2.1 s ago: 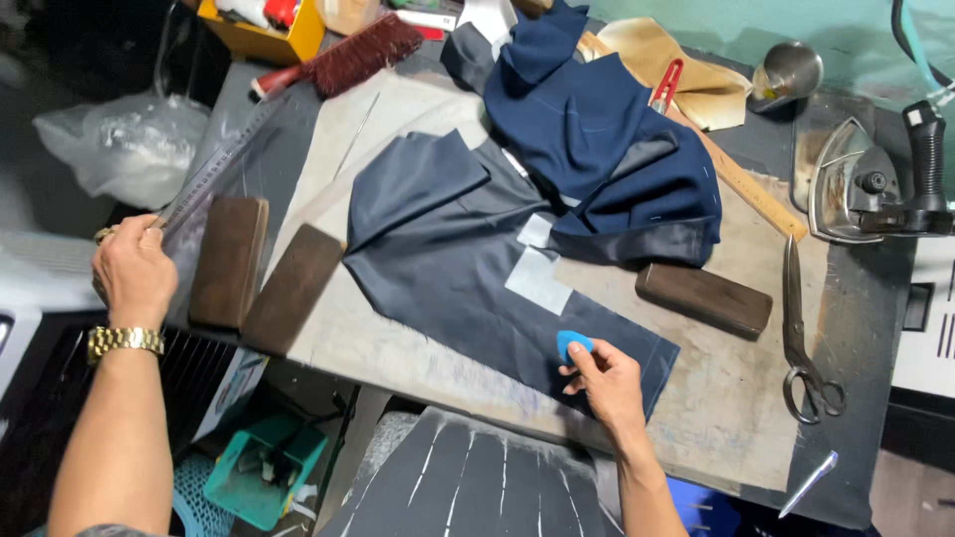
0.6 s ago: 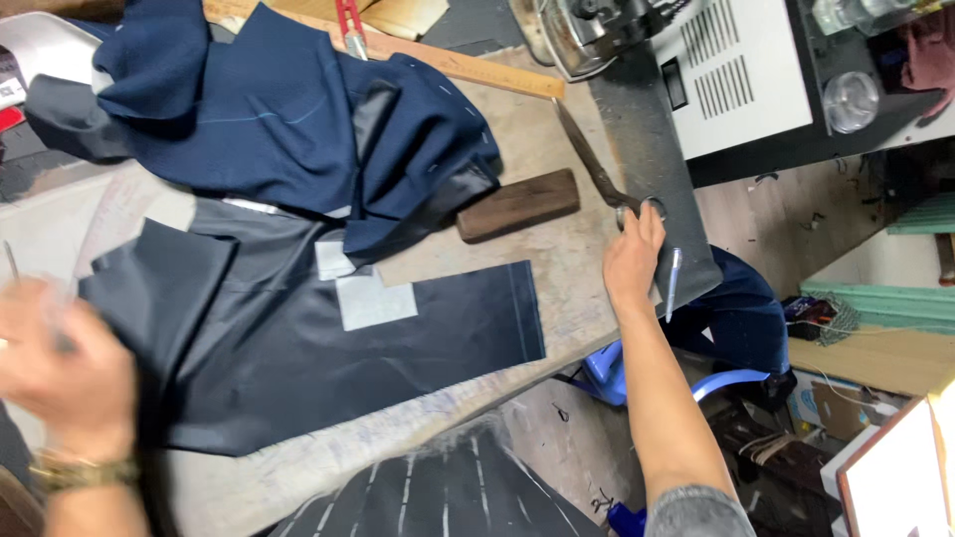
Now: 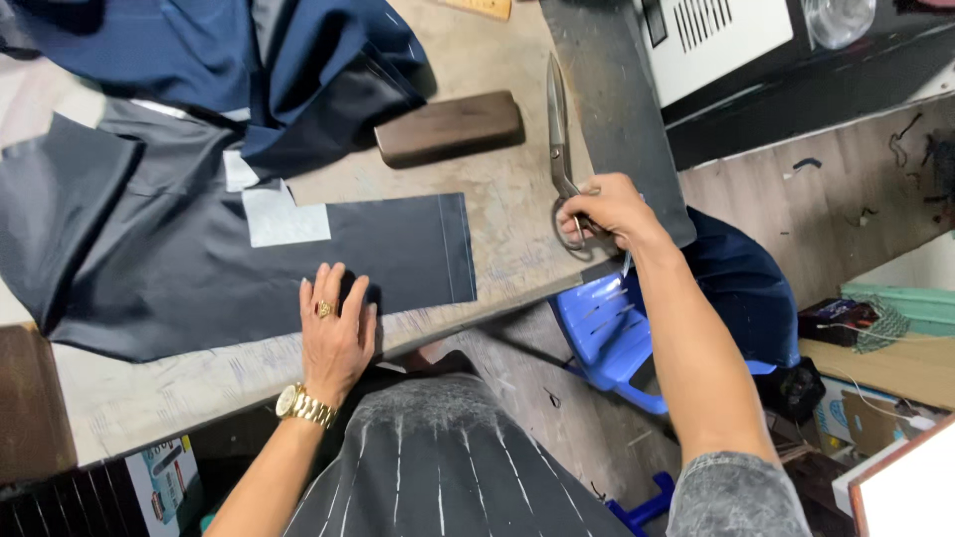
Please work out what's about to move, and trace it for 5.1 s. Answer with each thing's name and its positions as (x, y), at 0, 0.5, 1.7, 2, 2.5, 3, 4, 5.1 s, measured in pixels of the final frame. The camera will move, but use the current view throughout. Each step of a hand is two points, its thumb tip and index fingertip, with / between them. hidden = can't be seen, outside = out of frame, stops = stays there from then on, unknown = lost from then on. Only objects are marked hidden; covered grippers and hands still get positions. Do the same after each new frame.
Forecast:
large tailor's scissors: (561, 167) (526, 313) (479, 357) (478, 357) (480, 355) (475, 326) (470, 296) (572, 341)
dark gray lining fabric: (209, 261) (215, 264) (254, 273) stops
left hand: (367, 301)/(361, 275) (385, 298)/(383, 271) (389, 292)/(390, 270) (421, 289)/(425, 264) (423, 288)/(425, 263) (424, 288)/(426, 262) (425, 286)/(426, 260) (469, 292)/(479, 268)
right hand: (571, 204)/(573, 205) (532, 350)/(538, 387) (471, 414)/(478, 426) (469, 414)/(477, 428) (469, 413)/(478, 427) (466, 382)/(475, 397) (451, 341)/(461, 357) (543, 372)/(529, 405)

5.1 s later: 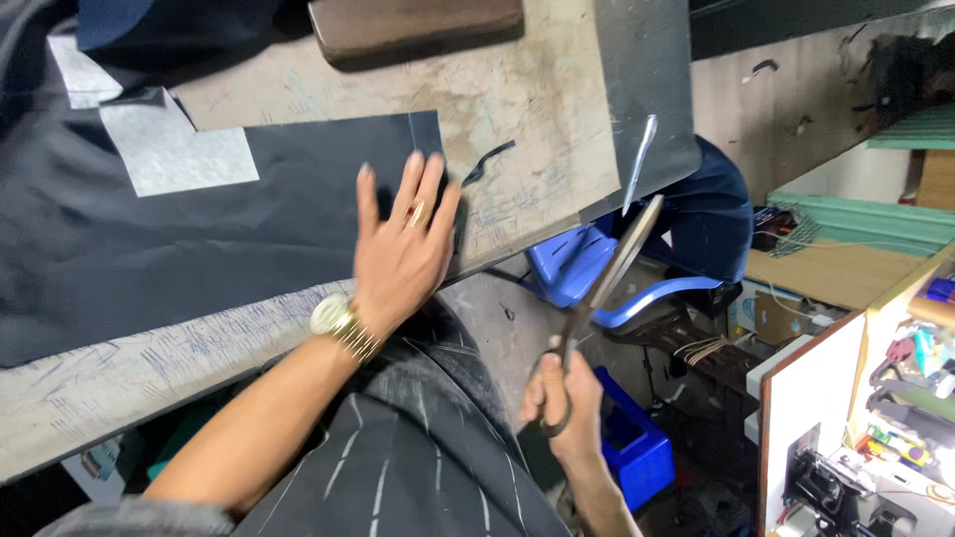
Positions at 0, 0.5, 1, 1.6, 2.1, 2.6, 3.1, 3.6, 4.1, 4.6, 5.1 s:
large tailor's scissors: (585, 310) (631, 57) outside (690, 48) stops
dark wooden block: (418, 25) (418, 25) (416, 16) (354, 221) (254, 267) (340, 246) stops
steam iron with teal hose: hidden outside outside outside (545, 148) stops
dark gray lining fabric: (157, 231) (102, 219) (102, 219) (102, 219) (102, 219) (46, 207) (54, 191) (76, 192) (79, 192) (85, 190) (88, 189)
left hand: (462, 253)/(474, 223) (521, 216)/(525, 205) (442, 23)/outside (377, 234)/(377, 165) (315, 273)/(291, 212) (357, 91)/(373, 64) (376, 144)/(391, 125) (405, 228)/(420, 197) (412, 228)/(421, 193) (418, 225)/(424, 185) (418, 227)/(423, 182)
right hand: (551, 345)/(534, 379) (590, 142)/(620, 111) outside outside (551, 106)/(569, 72) (447, 215)/(470, 200) (429, 235)/(419, 218) (415, 270)/(417, 253) (423, 282)/(429, 266) (427, 286)/(428, 268) (427, 290)/(430, 271)

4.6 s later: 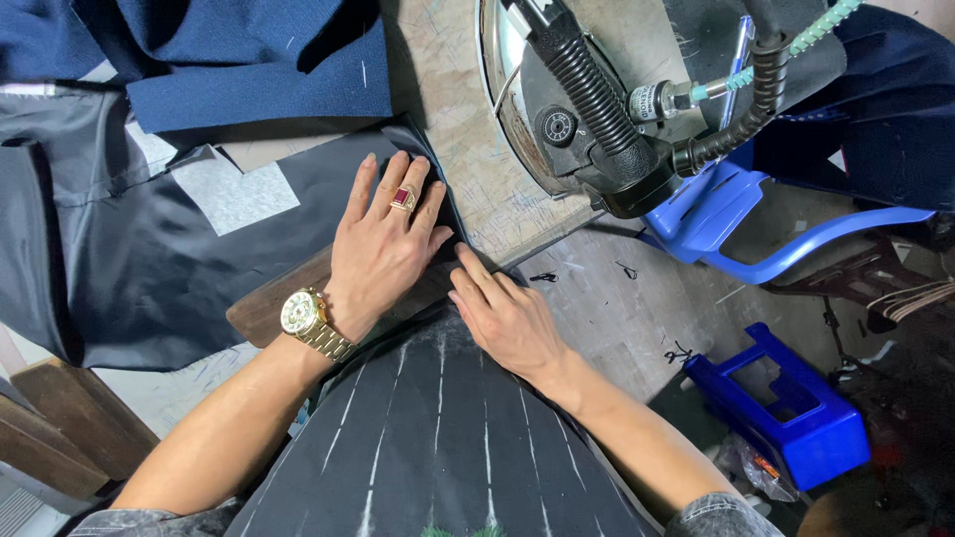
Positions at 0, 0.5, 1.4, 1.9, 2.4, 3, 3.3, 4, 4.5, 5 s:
dark wooden block: (313, 291) (313, 291) (313, 291) (313, 291) (313, 291) (313, 291) (313, 291) (368, 299) (394, 290) (408, 285)
steam iron with teal hose: (573, 101) (573, 101) (573, 101) (551, 173) (514, 244) (515, 246) (518, 241) (514, 245) (574, 165) (565, 180)
dark gray lining fabric: (176, 246) (177, 245) (168, 256) (165, 268) (166, 264) (169, 263) (164, 269) (164, 269) (164, 269) (179, 256)
left hand: (448, 224)/(442, 184) (450, 226)/(441, 181) (449, 247)/(433, 162) (447, 250)/(424, 155) (446, 251)/(426, 157) (450, 249)/(422, 156) (419, 273)/(398, 197) (402, 297)/(395, 266) (421, 300)/(418, 269) (419, 149)/(401, 150)
right hand: (455, 291)/(455, 271) (457, 294)/(459, 273) (496, 215)/(496, 194) (494, 159)/(530, 121) (484, 261)/(512, 209) (478, 266)/(506, 211) (481, 267)/(506, 212) (474, 273)/(506, 214) (544, 164)/(578, 115) (521, 209)/(544, 166)

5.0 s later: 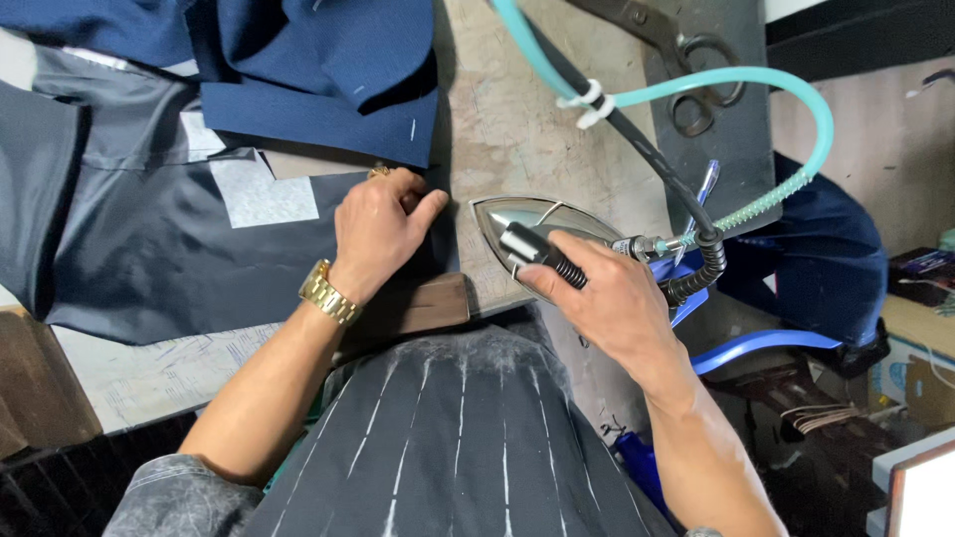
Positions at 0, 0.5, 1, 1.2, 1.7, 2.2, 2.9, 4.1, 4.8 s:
dark wooden block: (400, 309) (400, 309) (400, 309) (400, 309) (400, 309) (400, 309) (386, 312) (441, 219) (449, 229)
steam iron with teal hose: (555, 254) (532, 262) (515, 247) (510, 231) (532, 193) (482, 241) (494, 192) outside outside
dark gray lining fabric: (194, 239) (201, 236) (197, 241) (194, 244) (196, 246) (199, 244) (226, 239) stops
left hand: (441, 199)/(424, 195) (433, 189)/(421, 194) (426, 179)/(413, 190) (416, 173)/(405, 184) (400, 187)/(415, 182) (394, 189)/(420, 185) (396, 339)/(413, 308) (452, 233)/(421, 200) (467, 238)/(434, 209)
right hand: (523, 272)/(545, 241) (506, 304)/(525, 263) (482, 277)/(505, 244) (479, 247)/(507, 216) (501, 197)/(525, 178) (447, 283)/(465, 238) (461, 205)/(486, 165) outside outside

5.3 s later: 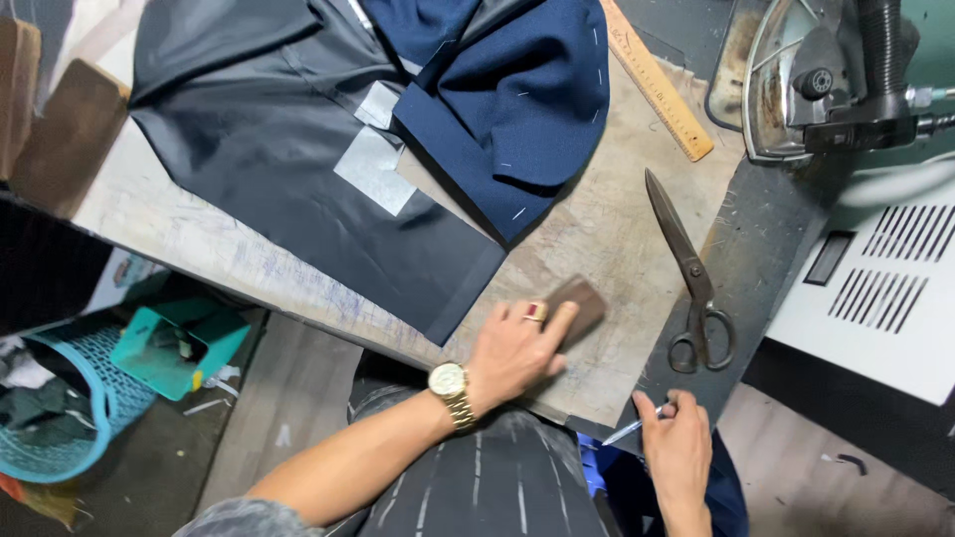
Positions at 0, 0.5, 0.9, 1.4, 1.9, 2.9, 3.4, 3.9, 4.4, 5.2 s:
dark wooden block: (552, 327) (584, 338) stops
blue and clear pen: (639, 424) (641, 423) (532, 323) (313, 163) (329, 173) (333, 178) (331, 178) (334, 179) (335, 180) (417, 273)
left hand: (565, 363)/(566, 307) (383, 272)/(392, 261) (385, 271)/(395, 255) (349, 166)/(355, 158) (367, 163)/(367, 164) (369, 167)/(369, 170) (368, 165)/(369, 167) (370, 167)/(370, 169) (368, 170)/(370, 169) (404, 308)/(400, 303)
right hand: (642, 395)/(669, 393) (646, 415)/(685, 410) (540, 341)/(588, 311) (413, 190)/(425, 175) (391, 184)/(384, 180) (383, 180)/(384, 185) (382, 182)/(384, 185) (381, 184)/(384, 187) (379, 183)/(384, 188) (393, 253)/(387, 245)

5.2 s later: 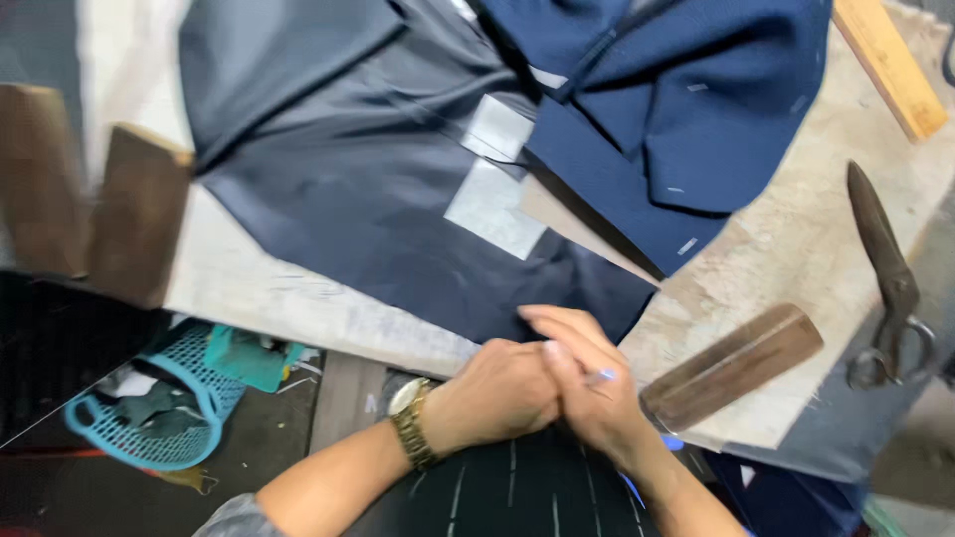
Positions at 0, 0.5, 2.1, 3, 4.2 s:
blue and clear pen: (600, 374) (696, 397) (634, 381) (643, 453) (680, 379)
clear straight ruler: hidden hidden outside hidden (598, 273)
left hand: (562, 387)/(554, 378) (560, 278)/(577, 254) (42, 46)/(52, 25) (49, 167)/(79, 167) (504, 257)/(504, 228)
right hand: (561, 347)/(537, 321) (685, 369)/(694, 359) (611, 356)/(631, 348) (647, 416)/(657, 417) (663, 350)/(669, 353)

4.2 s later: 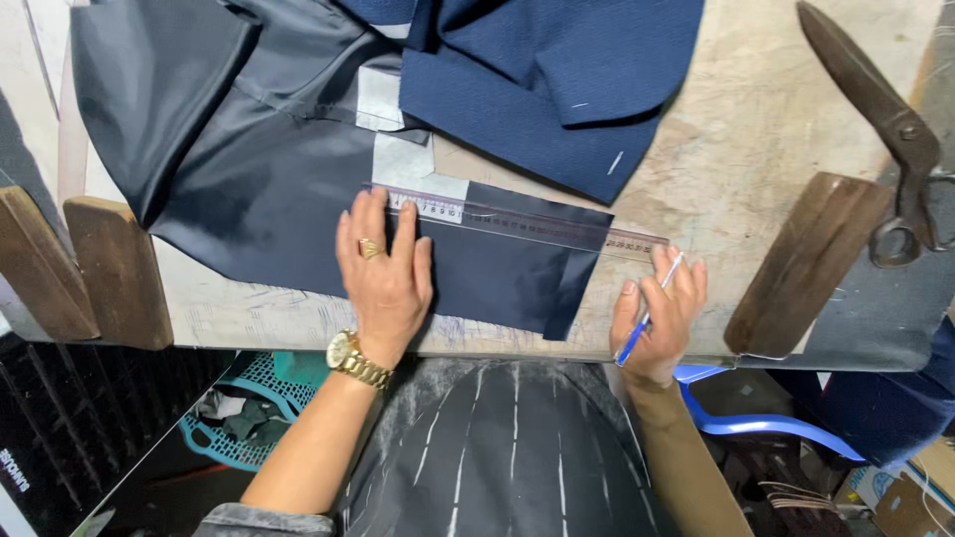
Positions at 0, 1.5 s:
clear straight ruler: (516, 222) (504, 205)
left hand: (420, 232)/(410, 203) (468, 243)/(462, 204)

